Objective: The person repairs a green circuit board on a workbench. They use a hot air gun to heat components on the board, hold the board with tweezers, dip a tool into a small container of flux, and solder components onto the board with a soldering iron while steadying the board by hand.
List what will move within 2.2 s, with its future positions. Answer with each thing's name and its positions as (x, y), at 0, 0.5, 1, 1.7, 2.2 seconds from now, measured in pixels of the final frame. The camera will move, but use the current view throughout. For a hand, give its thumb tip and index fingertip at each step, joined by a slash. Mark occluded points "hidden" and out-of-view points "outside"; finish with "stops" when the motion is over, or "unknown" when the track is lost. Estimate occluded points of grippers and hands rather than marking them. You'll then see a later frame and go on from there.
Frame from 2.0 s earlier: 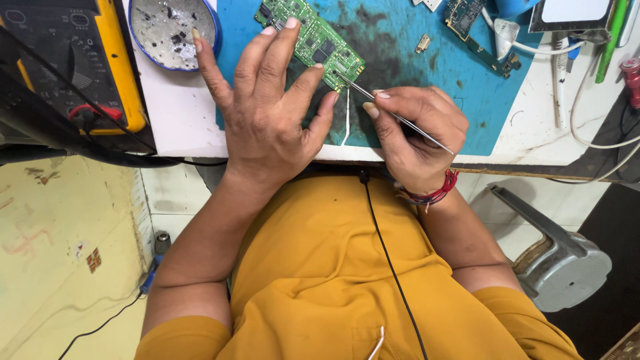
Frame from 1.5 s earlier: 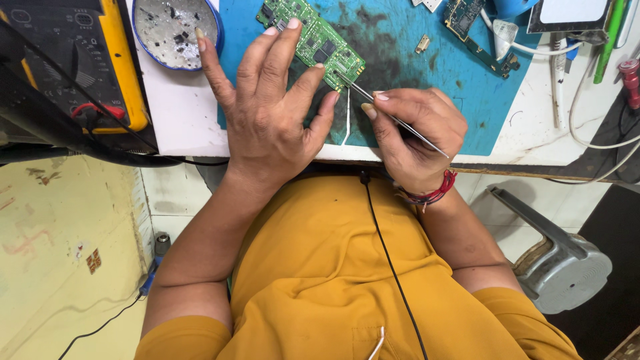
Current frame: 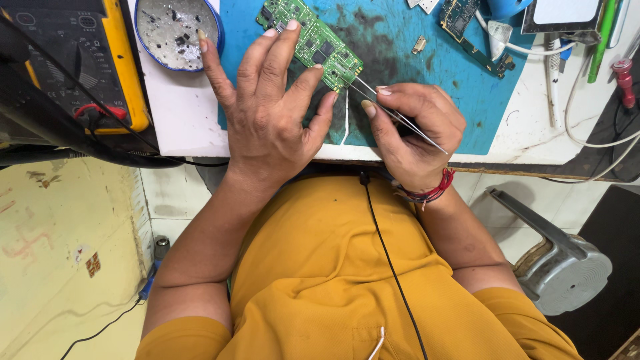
metal tweezers: (398, 115) (409, 111) (415, 118) (388, 204) (371, 141)
black and yellow hot air gun: (10, 65) (10, 65) outside (115, 106) (362, 156)
right hand: (372, 105)/(383, 96) (380, 101)/(397, 90) (390, 115)/(409, 99) (345, 195)/(362, 221) (340, 149)/(343, 161)

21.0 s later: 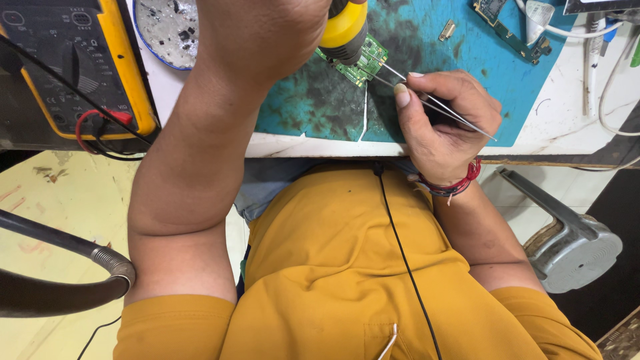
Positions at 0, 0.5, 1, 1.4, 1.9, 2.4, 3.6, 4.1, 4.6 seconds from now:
green circuit board: (358, 58) (358, 58) (358, 58) (358, 58) (358, 58) (358, 58) (379, 50) (379, 45) (378, 45)
metal tweezers: (436, 103) (438, 103) (451, 104) (462, 109) (459, 112) (466, 100) (446, 106) stops
black and yellow hot air gun: hidden hidden (316, 56) (6, 213) outside outside stops
right hand: (404, 90)/(416, 79) (409, 88)/(421, 78) (426, 93)/(439, 83) (442, 99)/(454, 87) (438, 105)/(449, 93) (449, 97)/(465, 75) (424, 96)/(431, 85) (419, 93)/(427, 85) (417, 94)/(425, 86)

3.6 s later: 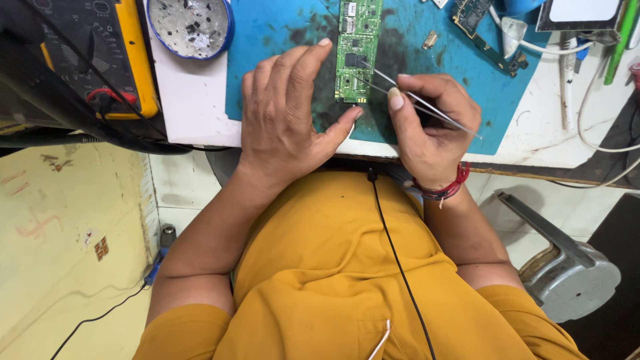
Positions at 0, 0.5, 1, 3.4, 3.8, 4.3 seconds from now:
green circuit board: (357, 48) (357, 45) (357, 45) (352, 43) (352, 43) (332, 43)
metal tweezers: (420, 104) (420, 105) (419, 105) (165, 204) (207, 97) (223, 72)
dark soldering iron: hidden hidden hidden (434, 83) (440, 118) (378, 79)
left hand: (355, 114)/(321, 49) (349, 106)/(324, 45) (347, 103)/(322, 46) (212, 199)/(204, 184) (246, 104)/(245, 91) (262, 78)/(255, 63)
right hand: (400, 94)/(406, 84) (395, 91)/(403, 84) (393, 92)/(401, 85) outside (395, 80)/(439, 49) (341, 92)/(362, 56)

